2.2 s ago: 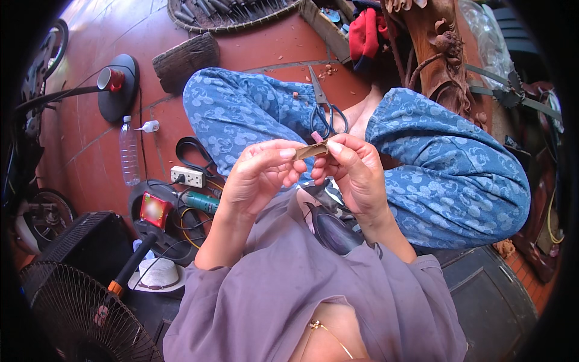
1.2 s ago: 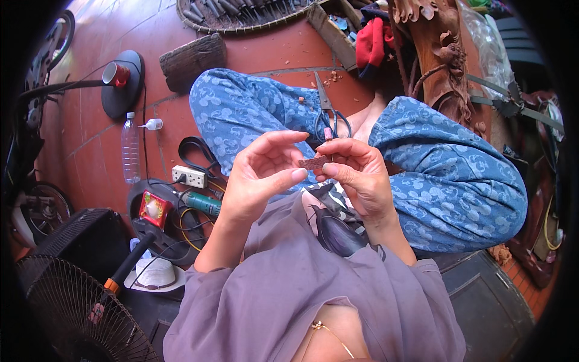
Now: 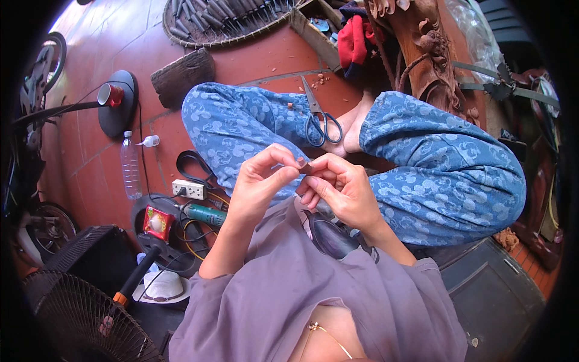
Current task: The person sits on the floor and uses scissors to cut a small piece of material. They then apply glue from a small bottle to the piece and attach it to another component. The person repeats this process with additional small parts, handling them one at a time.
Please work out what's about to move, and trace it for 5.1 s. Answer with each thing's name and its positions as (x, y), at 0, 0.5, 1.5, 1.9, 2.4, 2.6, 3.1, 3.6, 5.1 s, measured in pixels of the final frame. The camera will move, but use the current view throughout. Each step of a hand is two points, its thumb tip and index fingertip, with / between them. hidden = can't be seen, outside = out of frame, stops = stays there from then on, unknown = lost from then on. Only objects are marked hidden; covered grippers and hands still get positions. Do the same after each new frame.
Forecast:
small brown sandpaper strip: (304, 167) (308, 160) (311, 168) (313, 164) (319, 165) (317, 178) (326, 195) (308, 172) (320, 160)
left hand: (296, 171)/(293, 170) (300, 165)/(305, 155) (305, 172)/(309, 163) (308, 170)/(310, 161) (313, 182)/(313, 162) (313, 187)/(313, 169) (323, 199)/(319, 185) (302, 174)/(314, 162) (317, 164)/(313, 160)
right hand: (312, 178)/(306, 170) (316, 175)/(313, 169) (327, 168)/(315, 174) (323, 169)/(318, 172) (321, 179)/(328, 174) (320, 185)/(324, 179) (332, 191)/(328, 196) (319, 180)/(315, 179) (331, 163)/(320, 153)

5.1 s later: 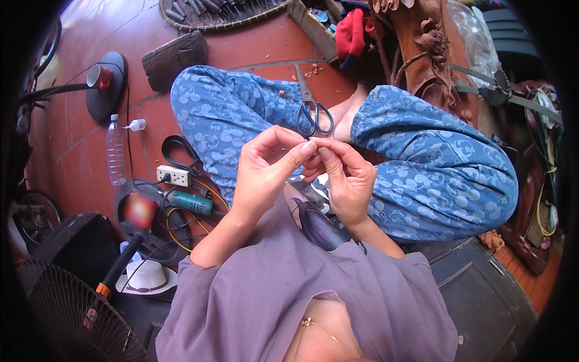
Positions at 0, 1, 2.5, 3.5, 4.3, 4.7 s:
small brown sandpaper strip: (312, 148) (305, 154) (311, 157) (311, 172) stops
left hand: (309, 151)/(306, 147) (298, 162)/(299, 145) (295, 157)/(304, 127) (305, 182)/(302, 168) (315, 190)/(302, 137) (326, 191)/(312, 164)
right hand: (324, 151)/(313, 140) (313, 163)/(312, 149) (320, 162)/(318, 151) (315, 182)/(309, 170) (318, 180)/(318, 174) (312, 183)/(317, 171)

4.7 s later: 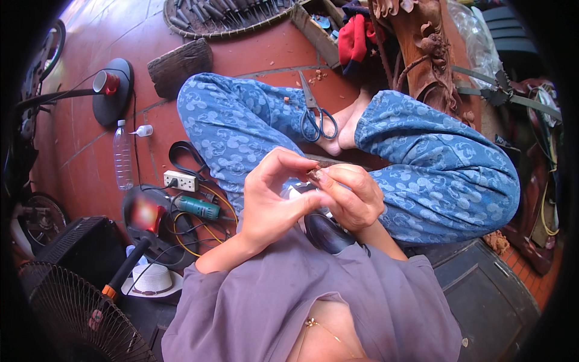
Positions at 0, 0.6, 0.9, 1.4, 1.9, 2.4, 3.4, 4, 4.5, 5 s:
small brown sandpaper strip: (315, 175) (315, 168) (324, 165) (326, 172) (324, 183) (314, 175) (314, 170) (315, 169) (323, 172) (318, 170)
left hand: (330, 196)/(317, 169) (326, 183)/(307, 154) (319, 173)/(319, 145) (325, 177)/(323, 168) (323, 190)/(320, 178) (316, 186)/(315, 175) (316, 180)/(313, 168) (317, 179)/(314, 166) (328, 187)/(313, 171) (314, 170)/(308, 167)
right hand: (317, 187)/(322, 176) (323, 179)/(326, 172) (328, 176)/(332, 169) (330, 182)/(335, 167) (328, 193)/(333, 182) (322, 189)/(323, 173) (321, 186)/(321, 166) (320, 186)/(321, 166) (327, 176)/(328, 165) (326, 180)/(328, 162)

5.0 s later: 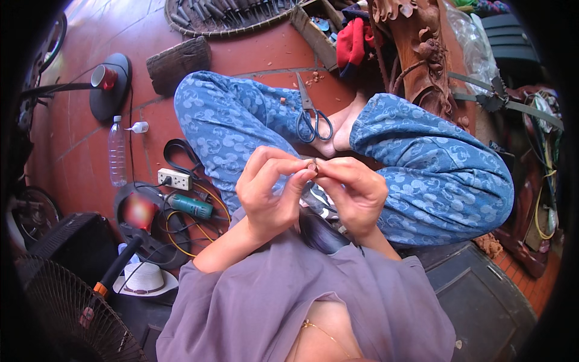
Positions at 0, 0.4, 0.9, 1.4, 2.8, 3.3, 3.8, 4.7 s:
small brown sandpaper strip: (313, 168) (309, 169) (314, 171) (312, 172) (321, 182) (314, 180) (231, 123) (252, 114)
left hand: (310, 169)/(304, 166) (306, 169)/(301, 169) (301, 179)/(310, 166) (299, 181)/(305, 169) (305, 191)/(304, 188) (307, 187)/(301, 186) (225, 124)/(228, 130) (245, 116)/(251, 116)
right hand: (321, 179)/(324, 161) (314, 181)/(317, 168) (320, 181)/(321, 170) (319, 184)/(320, 173) (319, 186)/(326, 181) (313, 184)/(324, 177) (267, 85)/(271, 84) (309, 121)/(313, 113)

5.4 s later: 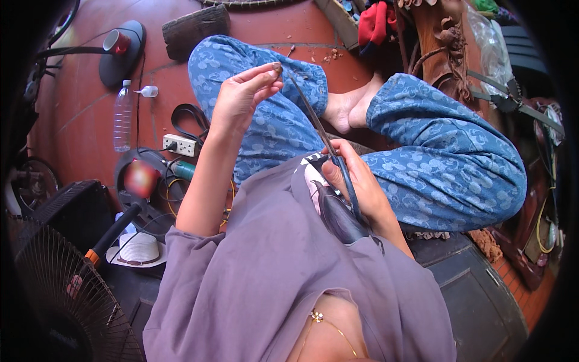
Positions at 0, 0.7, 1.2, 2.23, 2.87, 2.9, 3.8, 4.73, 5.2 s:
small brown sandpaper strip: (277, 69) (294, 79) (303, 89) (304, 99) hidden hidden hidden hidden (319, 137)
scissors with dark blue handles: (327, 145) (318, 128) (320, 123) (321, 137) (311, 108) (313, 100) (341, 56) stops
left hand: (272, 72)/(275, 66) (292, 82)/(281, 72) (304, 87)/(289, 74) (298, 99)/(276, 84) (273, 69)/(271, 57) (267, 62)/(269, 51) (290, 52)/(286, 47) (288, 70)/(280, 59) (317, 152)/(325, 127)
right hand: (318, 165)/(328, 152) (315, 130)/(312, 137) (331, 130)/(310, 133) (313, 148)/(317, 153) (311, 108)/(305, 119) (314, 101)/(304, 114) (288, 103)/(294, 101) (299, 68)/(292, 61) (333, 142)/(330, 129)

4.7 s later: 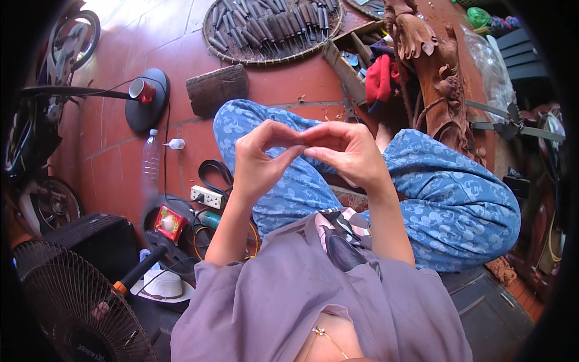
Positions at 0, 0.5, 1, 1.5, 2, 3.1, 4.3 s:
small brown sandpaper strip: hidden (330, 207) (333, 216) (333, 217) (334, 218) (341, 216) hidden
left hand: (303, 148)/(297, 138) (328, 219)/(334, 200) (329, 221)/(333, 206) (329, 222)/(333, 207) (330, 222)/(333, 208) (336, 227)/(340, 208) (169, 139)/(169, 136)
right hand: (313, 147)/(307, 140) (341, 211)/(340, 199) (344, 221)/(339, 210) (344, 220)/(340, 211) (345, 222)/(340, 211) (346, 221)/(344, 213) (326, 209)/(322, 199)

